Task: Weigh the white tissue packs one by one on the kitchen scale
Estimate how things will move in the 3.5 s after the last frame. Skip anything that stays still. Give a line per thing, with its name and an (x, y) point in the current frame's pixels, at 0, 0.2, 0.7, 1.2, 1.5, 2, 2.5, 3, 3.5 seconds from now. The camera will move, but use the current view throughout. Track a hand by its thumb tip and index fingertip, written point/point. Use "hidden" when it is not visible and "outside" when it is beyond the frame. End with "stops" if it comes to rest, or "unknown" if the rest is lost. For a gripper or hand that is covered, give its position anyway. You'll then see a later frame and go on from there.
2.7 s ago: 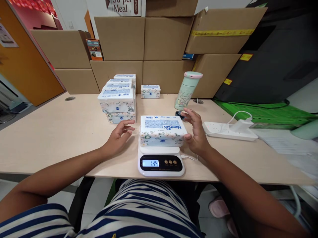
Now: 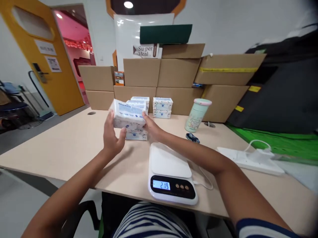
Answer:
white floral tissue pack: (129, 116) (146, 106) (170, 146) (174, 147) stops
left hand: (126, 126)/(115, 110) (130, 145)/(122, 115) (153, 151)/(152, 135) unknown

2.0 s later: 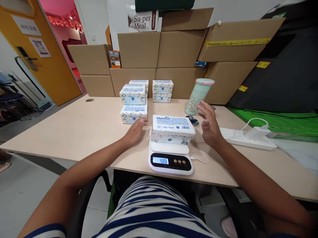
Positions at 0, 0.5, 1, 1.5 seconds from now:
right hand: (202, 123)/(195, 105) (201, 126)/(198, 102) (199, 126)/(200, 103) (196, 127)/(197, 103)

